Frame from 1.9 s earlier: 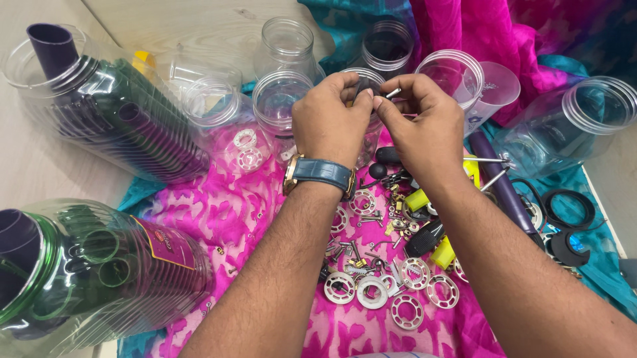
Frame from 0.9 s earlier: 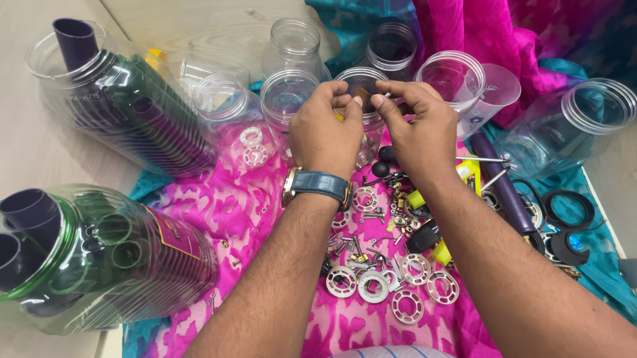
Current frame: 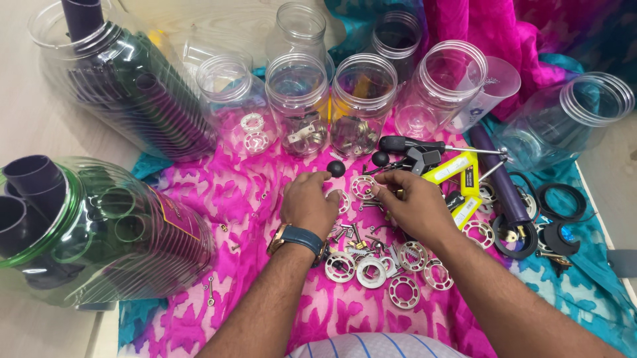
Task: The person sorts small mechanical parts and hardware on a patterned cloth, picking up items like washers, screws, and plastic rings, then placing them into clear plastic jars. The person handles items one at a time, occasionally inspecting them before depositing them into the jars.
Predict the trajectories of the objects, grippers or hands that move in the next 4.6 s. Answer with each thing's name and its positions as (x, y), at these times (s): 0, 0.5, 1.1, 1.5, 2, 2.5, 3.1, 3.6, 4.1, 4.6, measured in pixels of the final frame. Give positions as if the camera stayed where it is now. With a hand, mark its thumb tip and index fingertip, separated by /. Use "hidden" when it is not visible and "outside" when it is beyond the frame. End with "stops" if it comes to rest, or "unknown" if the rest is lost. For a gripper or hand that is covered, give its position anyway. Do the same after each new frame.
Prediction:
black ball knob: (336, 168) (336, 173) (336, 178) (334, 185) (336, 187) (332, 187) (333, 187) (328, 185) (331, 181) (329, 173)
black ball knob: (380, 158) (378, 160) (376, 162) (373, 164) (374, 176) (374, 178) (381, 181) (384, 180) stops
left hand: (337, 196)/(327, 175) (351, 193)/(339, 164) (348, 190)/(338, 168) (345, 190)/(337, 168) (338, 195)/(341, 174) (339, 199)/(337, 175) (343, 197)/(332, 183) (341, 192)/(333, 186) (343, 188)/(337, 180) (334, 175)/(330, 166)
right hand: (375, 190)/(379, 182) (366, 185)/(371, 158) (369, 184)/(367, 162) (367, 187)/(365, 162) (368, 190)/(364, 168) (368, 191)/(369, 172) (374, 192)/(374, 175) (377, 190)/(377, 174) stops

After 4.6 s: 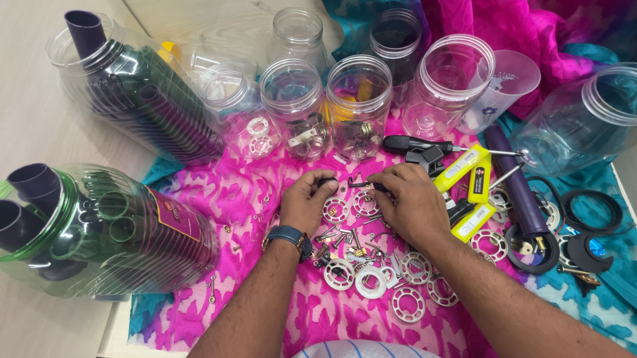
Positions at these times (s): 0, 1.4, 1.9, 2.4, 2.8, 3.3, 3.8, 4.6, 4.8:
black ball knob: (324, 183) (328, 185) (326, 177) (322, 173) (336, 71) (341, 77) (347, 76) hidden hidden
black ball knob: (380, 186) hidden hidden hidden (375, 94) (369, 78) (370, 75) hidden hidden
left hand: (335, 185)/(332, 175) (338, 196)/(332, 173) (335, 186)/(327, 165) (336, 182)/(324, 161) (348, 89)/(326, 60) (354, 82)/(333, 57) (354, 83)/(330, 54) (351, 92)/(337, 67) (350, 135)/(342, 121)
right hand: (373, 195)/(373, 180) (385, 190)/(375, 176) (382, 190)/(374, 178) (382, 183)/(375, 173) (368, 102)/(386, 78) (357, 84)/(370, 66) (360, 76)/(377, 58) (368, 96)/(388, 65) (368, 152)/(388, 136)

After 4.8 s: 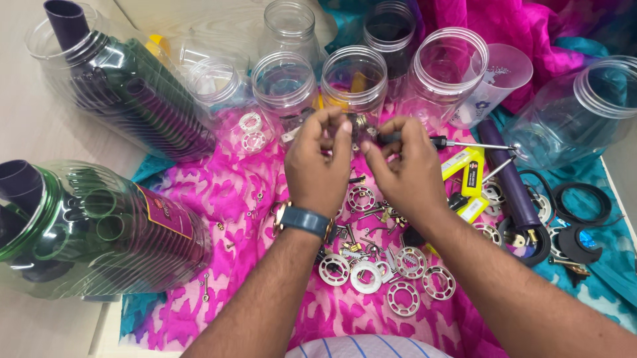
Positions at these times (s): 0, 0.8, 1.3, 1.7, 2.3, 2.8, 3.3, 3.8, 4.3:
white slotted plastic ring: (360, 198) (364, 204) (372, 208) (369, 203) (371, 194) (378, 192) (381, 198) (382, 200) (386, 195)
left hand: (348, 127)/(339, 113) (347, 217)/(335, 194) (343, 218)/(334, 199) (341, 217)/(333, 198) (344, 216)/(330, 185) (349, 216)/(327, 186) (350, 209)/(327, 185) (343, 207)/(317, 191) (345, 210)/(335, 192)
right hand: (365, 145)/(385, 129) (361, 222)/(364, 195) (363, 222)/(363, 189) (360, 215)/(365, 187) (370, 201)/(364, 180) (363, 184)/(379, 186) (368, 188)/(377, 191) (368, 190)/(378, 190) (371, 181)/(381, 188)

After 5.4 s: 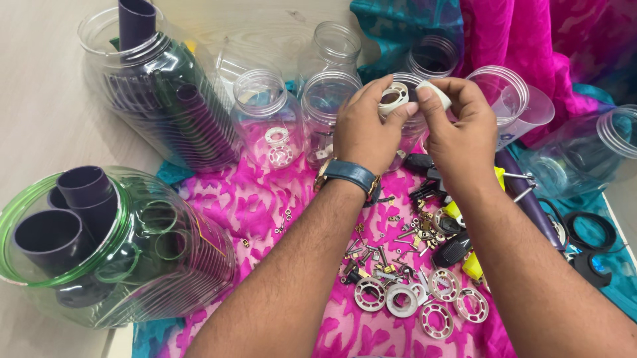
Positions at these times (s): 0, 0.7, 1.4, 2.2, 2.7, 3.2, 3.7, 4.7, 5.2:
white slotted plastic ring: (392, 97) (406, 87) (402, 89) (382, 145) stops
left hand: (413, 106)/(387, 73) (417, 95)/(400, 71) (420, 103)/(383, 59) (404, 175)/(382, 148) (365, 253)/(360, 229) (367, 246)/(360, 227) (370, 241)/(359, 227) (384, 201)/(373, 203) (375, 195)/(366, 205)
right hand: (424, 89)/(429, 86) (430, 86)/(431, 85) (431, 91)/(429, 86) (425, 176)/(434, 172) (408, 234)/(410, 216) (408, 234)/(413, 219) (407, 239)/(410, 226) (398, 216)/(404, 207) (407, 210)/(413, 197)

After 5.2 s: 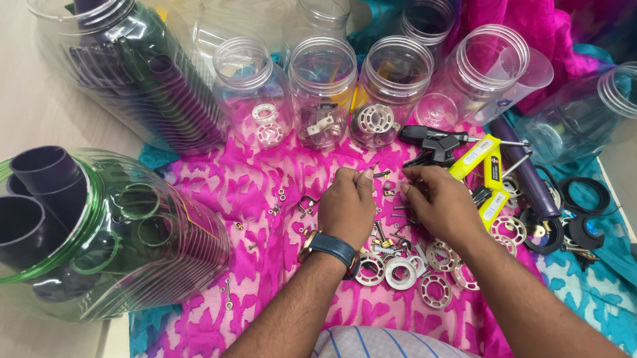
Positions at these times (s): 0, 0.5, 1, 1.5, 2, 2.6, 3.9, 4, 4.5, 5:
small thin metal screw: (361, 173) (364, 188) (361, 193) (360, 202) (364, 204) (360, 206) stops
left hand: (369, 172)/(360, 183) (370, 191)/(363, 186) (362, 198)/(365, 188) (361, 206)/(363, 199) (365, 207)/(370, 201) stops
right hand: (403, 187)/(409, 172) (403, 195)/(400, 182) (401, 195)/(400, 183) (391, 215)/(395, 188) (396, 207)/(402, 197) (399, 197)/(407, 192) stops

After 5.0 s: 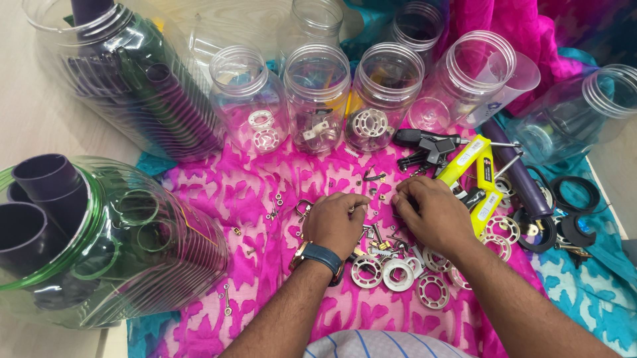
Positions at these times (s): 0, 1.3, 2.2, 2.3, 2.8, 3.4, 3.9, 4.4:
small thin metal screw: (354, 208) (354, 207) (368, 156) (359, 163) (355, 178) (369, 178) hidden hidden
small brass hardware piece: hidden hidden (411, 176) (408, 179) (391, 184) (380, 178) (388, 169) (390, 168)
left hand: (364, 209)/(366, 203) (364, 208)/(366, 203) (384, 156)/(369, 150) (374, 163)/(362, 153) (360, 183)/(350, 167) (380, 183)/(365, 172) (363, 176)/(357, 171) (347, 169)/(357, 160)
right hand: (395, 200)/(402, 197) (398, 198)/(405, 197) (405, 184)/(408, 172) (407, 189)/(408, 179) (394, 189)/(395, 180) (381, 184)/(374, 172) (389, 173)/(389, 166) (393, 174)/(391, 169)

